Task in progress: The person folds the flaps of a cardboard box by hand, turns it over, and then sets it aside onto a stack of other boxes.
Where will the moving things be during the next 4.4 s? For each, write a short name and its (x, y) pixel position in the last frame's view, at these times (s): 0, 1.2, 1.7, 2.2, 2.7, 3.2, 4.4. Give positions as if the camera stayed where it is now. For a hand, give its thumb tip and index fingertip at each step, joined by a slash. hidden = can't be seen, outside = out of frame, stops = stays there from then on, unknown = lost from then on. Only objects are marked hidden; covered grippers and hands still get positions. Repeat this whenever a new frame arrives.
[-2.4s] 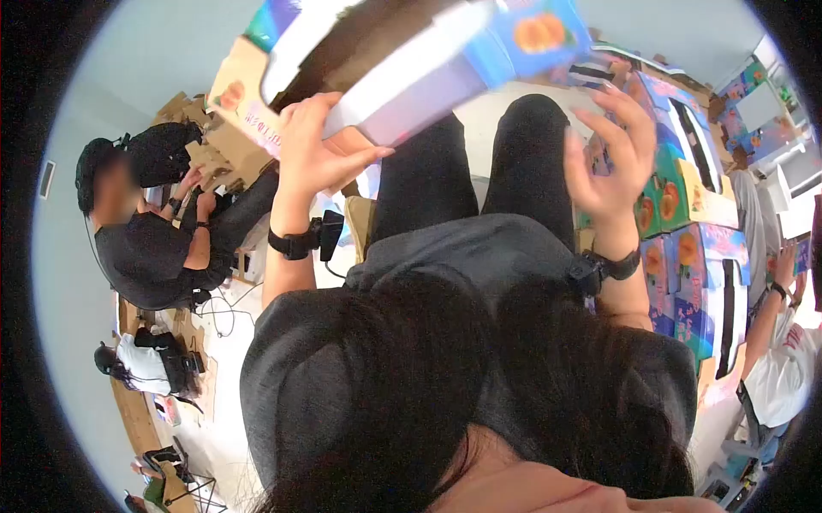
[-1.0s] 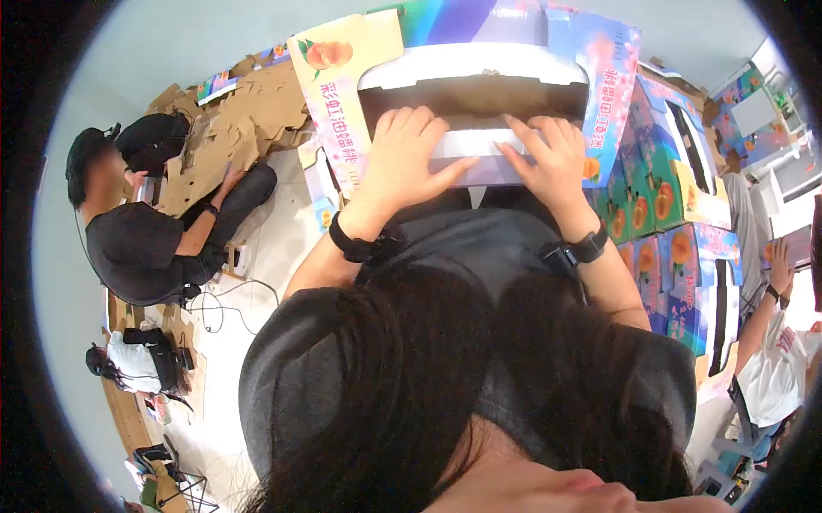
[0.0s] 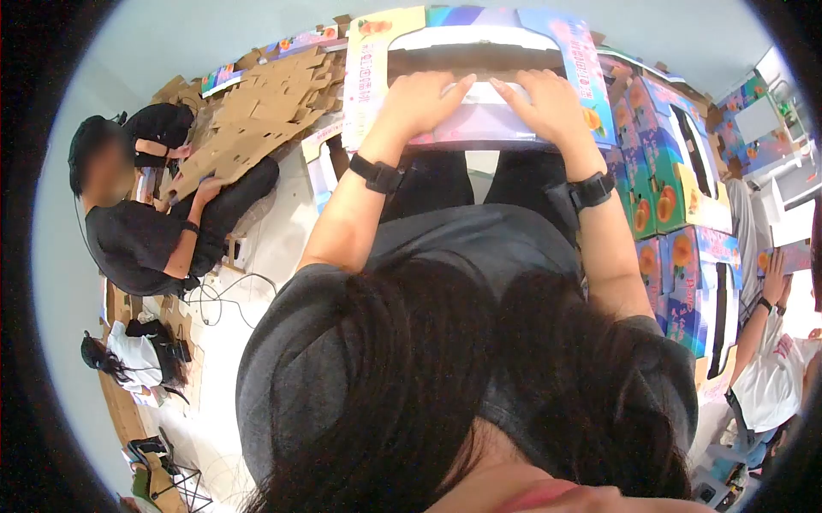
colorful peach-print cardboard box: (475, 71) (478, 74) (478, 71) (477, 70) (484, 84) (481, 102) (475, 116)
left hand: (472, 83)/(447, 90) (449, 81)/(448, 87) (421, 89)/(438, 65) (472, 120)/(483, 99) (455, 140)/(474, 144) (397, 101)/(467, 105) (392, 160)/(431, 98)
right hand: (493, 89)/(520, 85) (494, 93)/(520, 91) (493, 94)/(520, 90) (500, 92)/(523, 89) (520, 124)/(538, 129) (555, 148)/(564, 123) (594, 167)/(632, 130)

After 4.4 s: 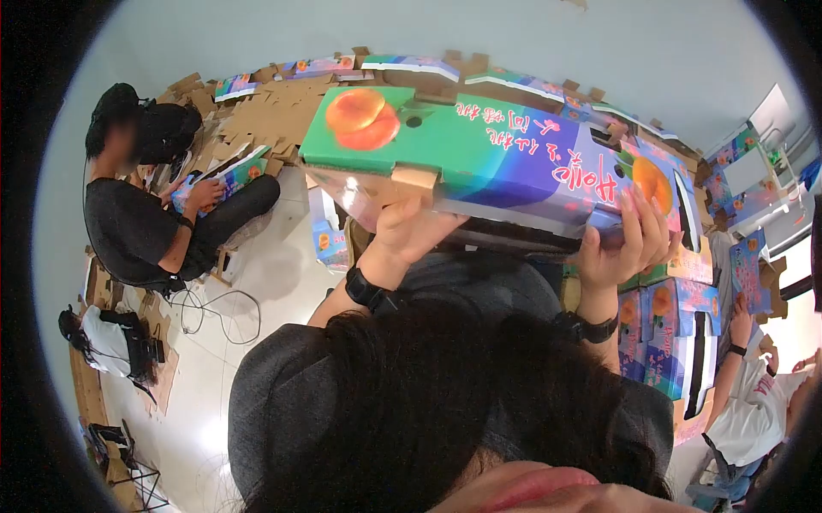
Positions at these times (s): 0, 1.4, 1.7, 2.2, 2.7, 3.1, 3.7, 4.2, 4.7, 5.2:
colorful peach-print cardboard box: (488, 173) (492, 174) (495, 163) (496, 167) (494, 153) (497, 149) (495, 151) (495, 154) (496, 153) (502, 148)
left hand: (410, 204)/(449, 151) (430, 214)/(501, 195) (438, 231)/(452, 220) (416, 207)/(424, 177) (444, 203)/(422, 151) (444, 231)/(424, 150) (465, 228)/(458, 151) (455, 230)/(465, 164) (378, 172)/(355, 119) (374, 188)/(358, 137)
right hand: (585, 225)/(621, 194) (588, 174)/(598, 105) (568, 161)/(572, 112) (540, 277)/(546, 206) (548, 235)/(543, 177) (534, 240)/(549, 171) (543, 232)/(551, 169) (541, 234)/(552, 179) (543, 242)/(552, 187) (546, 238)/(570, 187)

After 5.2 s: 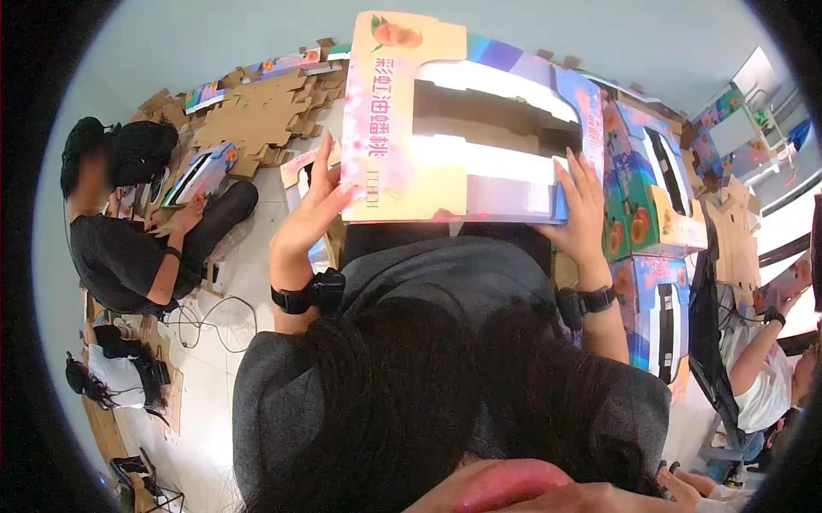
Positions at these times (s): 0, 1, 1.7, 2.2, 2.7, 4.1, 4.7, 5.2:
colorful peach-print cardboard box: (482, 128) (486, 120) (485, 122) (486, 118) (478, 95) (579, 36) (499, 139) (481, 152)
left hand: (350, 185)/(328, 133) (370, 162)/(376, 155) (412, 174)/(406, 166) (420, 187)/(396, 161) (436, 209)/(430, 172) (383, 177)/(345, 127) (423, 207)/(354, 161) (498, 227)/(493, 153)
right hand: (536, 216)/(557, 162) (526, 208)/(551, 158) (528, 215)/(552, 157) (596, 132)/(548, 120) (663, 128)/(583, 112) (543, 131)/(627, 53) (474, 221)/(470, 139) (475, 243)/(469, 165)

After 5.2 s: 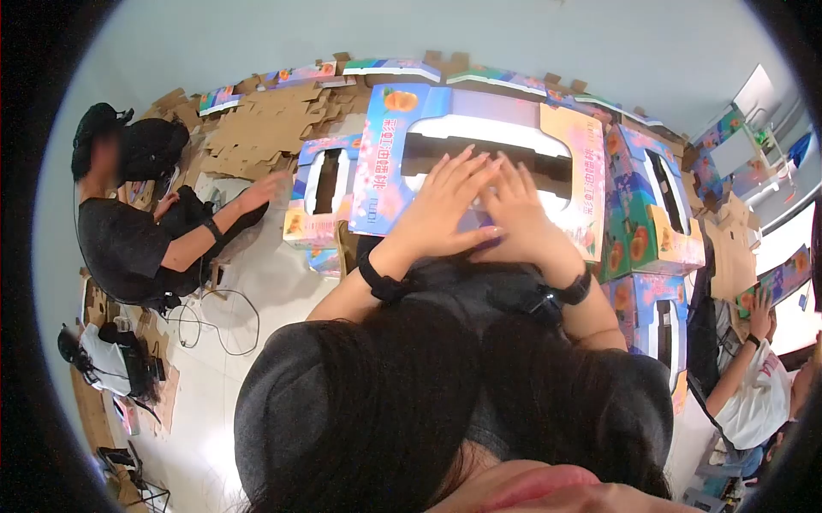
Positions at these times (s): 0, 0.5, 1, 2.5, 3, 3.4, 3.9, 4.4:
colorful peach-print cardboard box: (485, 164) (489, 170) (487, 170) (483, 169) (482, 170) (483, 169) (498, 156) (703, 237)
left hand: (498, 234)/(496, 164) (496, 238)/(498, 183) (495, 229)/(494, 188) (454, 186)/(442, 188) (453, 191)/(444, 188) (451, 195)/(448, 183) (250, 163)/(269, 161) (287, 153)/(300, 172)
right hand: (476, 252)/(473, 177) (499, 255)/(515, 184) (498, 256)/(513, 189) (497, 258)/(513, 189) (506, 254)/(509, 190) (505, 254)/(511, 190) (517, 247)/(528, 183) (687, 316)/(732, 275)

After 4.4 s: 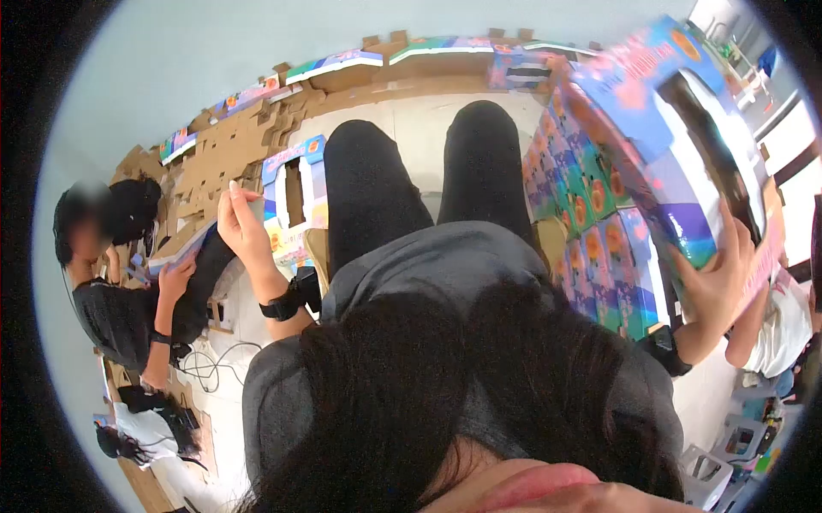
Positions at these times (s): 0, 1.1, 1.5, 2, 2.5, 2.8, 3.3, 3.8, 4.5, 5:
colorful peach-print cardboard box: (681, 160) (682, 263) (680, 247) (680, 247) (680, 247) (680, 247) (680, 247) hidden hidden hidden
colorful peach-print cardboard box: (295, 192) (295, 192) (295, 192) (295, 192) (276, 193) (283, 199) (259, 215) (171, 181) (433, 123) (439, 132)
left hand: (232, 187)/(251, 200) (305, 186)/(304, 200) (298, 193)/(297, 201) (289, 223)/(290, 220) (321, 216)/(303, 221) (321, 230)/(309, 233) (302, 229)/(289, 246) (244, 212)/(221, 223) (387, 172)/(366, 175) (427, 205)/(429, 157)
right hand: (681, 249)/(722, 197) (668, 320)/(697, 290) (669, 302)/(687, 291) (480, 241)/(489, 227) (423, 240)/(447, 230) (430, 232)/(446, 226) (438, 231)/(447, 226) (443, 228)/(447, 225) (571, 168)/(581, 169) (540, 153)/(547, 142)

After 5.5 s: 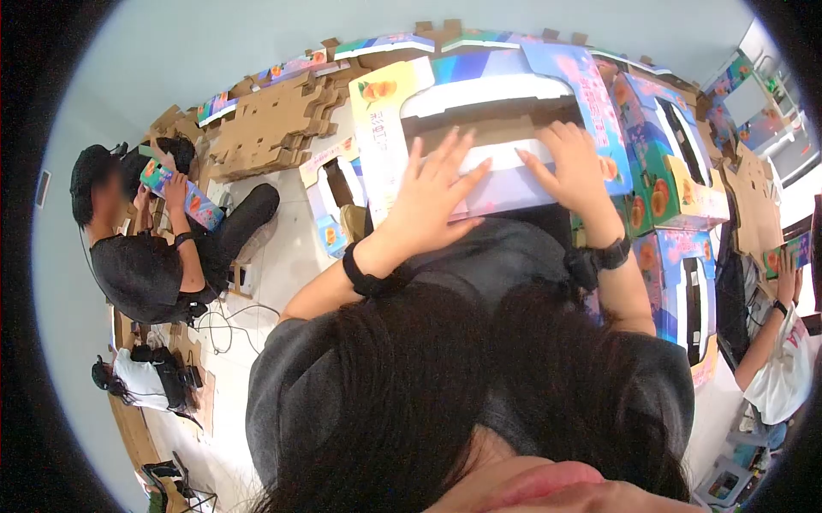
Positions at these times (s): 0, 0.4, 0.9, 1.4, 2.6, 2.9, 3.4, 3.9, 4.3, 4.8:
colorful peach-print cardboard box: (488, 132) (483, 149) (463, 158) (452, 165) (477, 174) (483, 150) (481, 149) (463, 134) (466, 135) (477, 156)
left hand: (480, 222)/(489, 160) (468, 229)/(459, 153) (387, 165)/(358, 116) (398, 184)/(366, 154) (389, 180)/(350, 133) (331, 168)/(260, 128) (373, 205)/(355, 150) (362, 177)/(364, 168) (362, 180)/(365, 169) (372, 197)/(362, 160)
right hand: (522, 156)/(539, 139) (525, 193)/(545, 177) (532, 204)/(543, 186) (641, 142)/(666, 96) (593, 129)/(628, 105) (607, 100)/(631, 87) (633, 111)/(649, 92) (528, 210)/(525, 168) (524, 207)/(535, 140) (547, 216)/(540, 157)

